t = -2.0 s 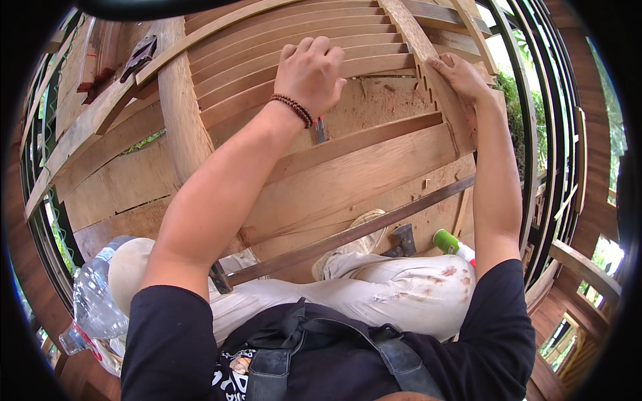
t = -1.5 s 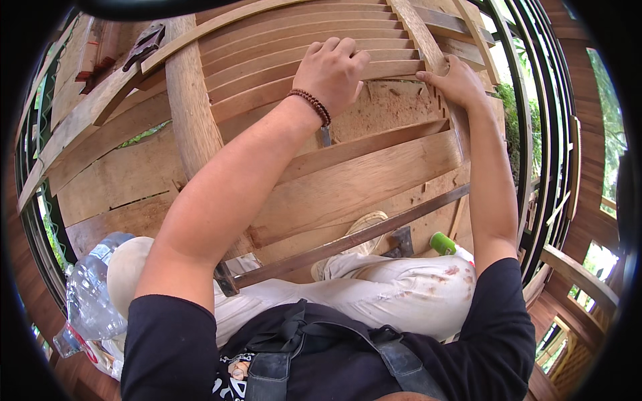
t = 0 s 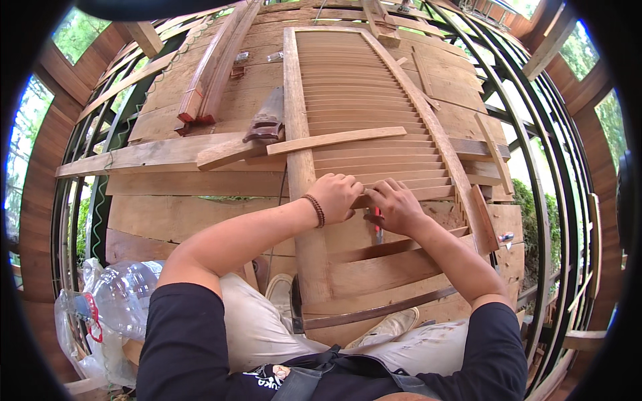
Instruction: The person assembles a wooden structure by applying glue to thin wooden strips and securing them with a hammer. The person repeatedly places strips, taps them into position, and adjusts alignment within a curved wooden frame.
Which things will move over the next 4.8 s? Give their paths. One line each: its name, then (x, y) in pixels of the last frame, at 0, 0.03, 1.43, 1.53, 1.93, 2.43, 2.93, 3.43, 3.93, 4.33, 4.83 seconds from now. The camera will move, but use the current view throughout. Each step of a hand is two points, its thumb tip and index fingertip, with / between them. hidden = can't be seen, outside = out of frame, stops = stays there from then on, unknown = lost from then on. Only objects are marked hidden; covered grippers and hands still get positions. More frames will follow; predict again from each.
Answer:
green and white glue bottle with red nozzle: (467, 333) (467, 333) (467, 333) (467, 333) (467, 333) (467, 333) (467, 333) (467, 333) (467, 333) (467, 333) (468, 352)
left hand: (352, 211)/(354, 192) (351, 210)/(352, 193) (353, 262)/(323, 258) (352, 262)/(322, 258) (351, 262)/(322, 255) (353, 210)/(362, 193) (353, 209)/(361, 193) (360, 216)/(361, 206) (372, 252)/(353, 250) (353, 255)/(337, 247) (363, 262)/(340, 255)
right hand: (369, 216)/(369, 195) (366, 215)/(367, 195) (340, 217)/(344, 203) (337, 217)/(342, 203) (341, 217)/(343, 202) (406, 207)/(408, 193) (406, 206)/(410, 194) (405, 200)/(413, 185) (412, 184)/(417, 175) (498, 262)/(498, 263) (453, 351)/(461, 342)

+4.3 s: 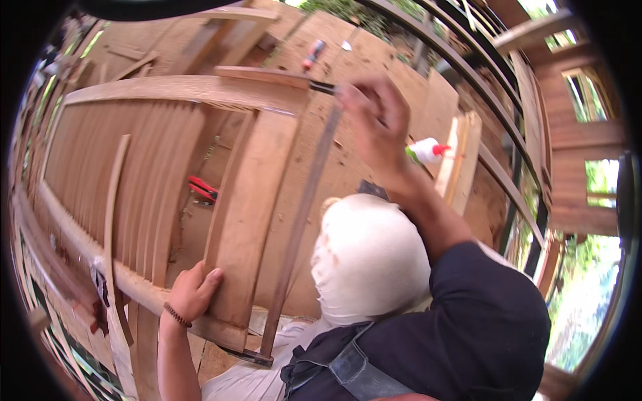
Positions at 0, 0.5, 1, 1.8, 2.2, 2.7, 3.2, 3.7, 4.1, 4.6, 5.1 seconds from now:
green and white glue bottle with red nozzle: (421, 152) (432, 159) outside (179, 40) (187, 44) (181, 63) (205, 81) (241, 136) (239, 141) (233, 137) (233, 35)
left hand: (221, 270)/(211, 273) (230, 267)/(220, 275) (180, 215)/(165, 184) (176, 213)/(169, 181) (174, 212)/(168, 178) (176, 204)/(168, 176) (173, 208)/(170, 177) (177, 211)/(173, 179) (177, 214)/(173, 181) (178, 213)/(174, 180) (178, 211)/(165, 185)
right hand: (329, 101)/(333, 99) (420, 173)/(417, 158) outside (163, 77)/(169, 44) (172, 75)/(176, 46) (180, 97)/(176, 69) (206, 113)/(190, 76) (251, 147)/(223, 131) (252, 149)/(226, 137) (246, 148)/(216, 132) (219, 65)/(227, 15)

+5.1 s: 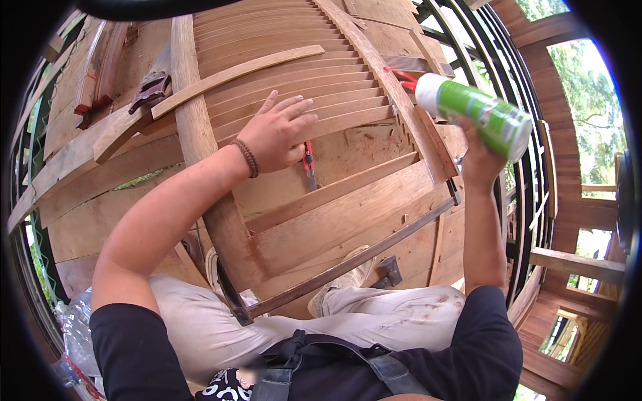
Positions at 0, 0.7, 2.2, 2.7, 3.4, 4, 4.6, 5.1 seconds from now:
green and white glue bottle with red nozzle: (471, 112) (322, 112) (327, 126) (501, 84) (510, 76) (542, 86) stops
thin wooden slat: (236, 71) (236, 71) (246, 65) (244, 64) (253, 19) (302, 59) (305, 60) (298, 51)
left hand: (294, 138)/(312, 112) (216, 86)/(224, 69) (216, 81)/(219, 65) (231, 76)/(228, 57) (257, 52)/(242, 56) (288, 97)/(270, 97) (288, 97)/(272, 95) (280, 90)/(264, 92)
right hand: (459, 120)/(484, 103) (314, 127)/(318, 98) (320, 144)/(322, 115) (523, 94)/(518, 83) (542, 101)/(533, 77) (561, 106)/(563, 92) (553, 99)/(563, 88) (553, 101)/(560, 89)

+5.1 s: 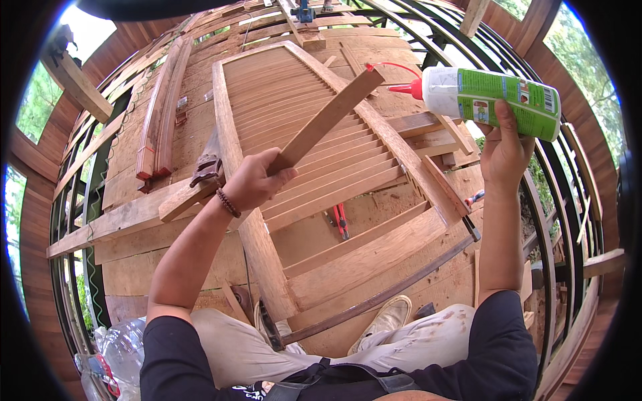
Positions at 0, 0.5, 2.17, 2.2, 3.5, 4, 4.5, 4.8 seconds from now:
green and white glue bottle with red nozzle: (485, 100) (486, 98) (476, 104) (475, 104) (490, 286) (477, 280) (479, 286) (479, 286)
thin wooden slat: (306, 140) (296, 140) (290, 140) (290, 139) (231, 149) (238, 160) (340, 187) (360, 187)
left hand: (296, 172)/(287, 174) (283, 159)/(283, 132) (273, 159)/(277, 128) (273, 158)/(276, 127) (228, 147)/(251, 135) (248, 100)/(260, 96) (371, 160)/(365, 176) (364, 185)/(360, 199)
right hand: (500, 105)/(508, 88) (500, 103)/(510, 85) (480, 107)/(495, 87) (479, 106)/(494, 86) (488, 299)/(493, 287) (463, 290)/(464, 285) (439, 275)/(442, 269) (440, 282)/(443, 279)

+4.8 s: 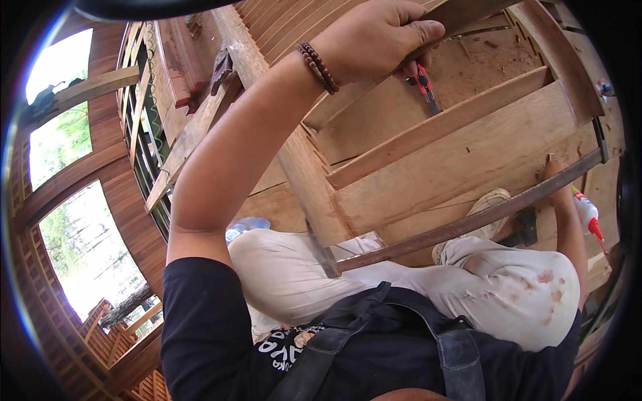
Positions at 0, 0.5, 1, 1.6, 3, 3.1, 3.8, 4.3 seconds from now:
thin wooden slat: (431, 30) (425, 46) (423, 49) (424, 55) (409, 40) (410, 42) (401, 41) (397, 44)
left hand: (438, 27)/(436, 51) (444, 45)/(431, 66) (446, 52)/(430, 69) (446, 58)/(427, 71) (429, 42)/(425, 62) (431, 41)/(431, 62) (451, 19)/(438, 32) (446, 22)/(436, 42)
right hand: (546, 174)/(550, 172) (551, 168)/(552, 170) (551, 166)/(552, 170) (552, 167)/(553, 168) (550, 160)/(550, 163) stops

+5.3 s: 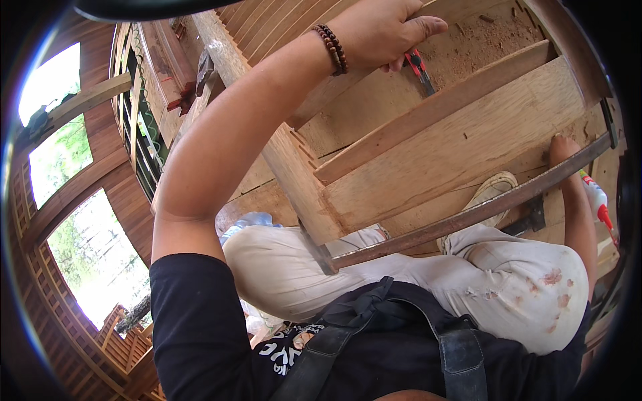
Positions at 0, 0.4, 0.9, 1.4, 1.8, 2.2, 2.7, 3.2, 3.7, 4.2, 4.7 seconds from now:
thin wooden slat: (401, 30) (392, 28) (375, 29) (393, 30) (387, 29) (401, 40) (380, 22) (380, 22) (402, 31) (402, 25) (409, 27)
dark hatchet-style hammer: (532, 216) (532, 216) (532, 216) (532, 216) (532, 216) (532, 216) (532, 216) (532, 216) (576, 176) hidden hidden
left hand: (445, 24)/(428, 40) (434, 16)/(423, 33) (422, 2)/(409, 23) (417, 43)/(399, 11) (395, 49)/(401, 10) (385, 69)/(375, 22) (243, 40)/(245, 29) (289, 25)/(290, 11) (394, 51)/(397, 9) (396, 49)/(396, 10) (404, 48)/(401, 9)
right hand: (558, 144)/(558, 146) (559, 146)/(559, 148) (559, 144)/(559, 147) (553, 148)/(554, 147) (550, 140)/(555, 137) (540, 135)/(549, 128) (503, 175)/(505, 177) (501, 235)/(507, 238) (531, 259)/(533, 258) unknown

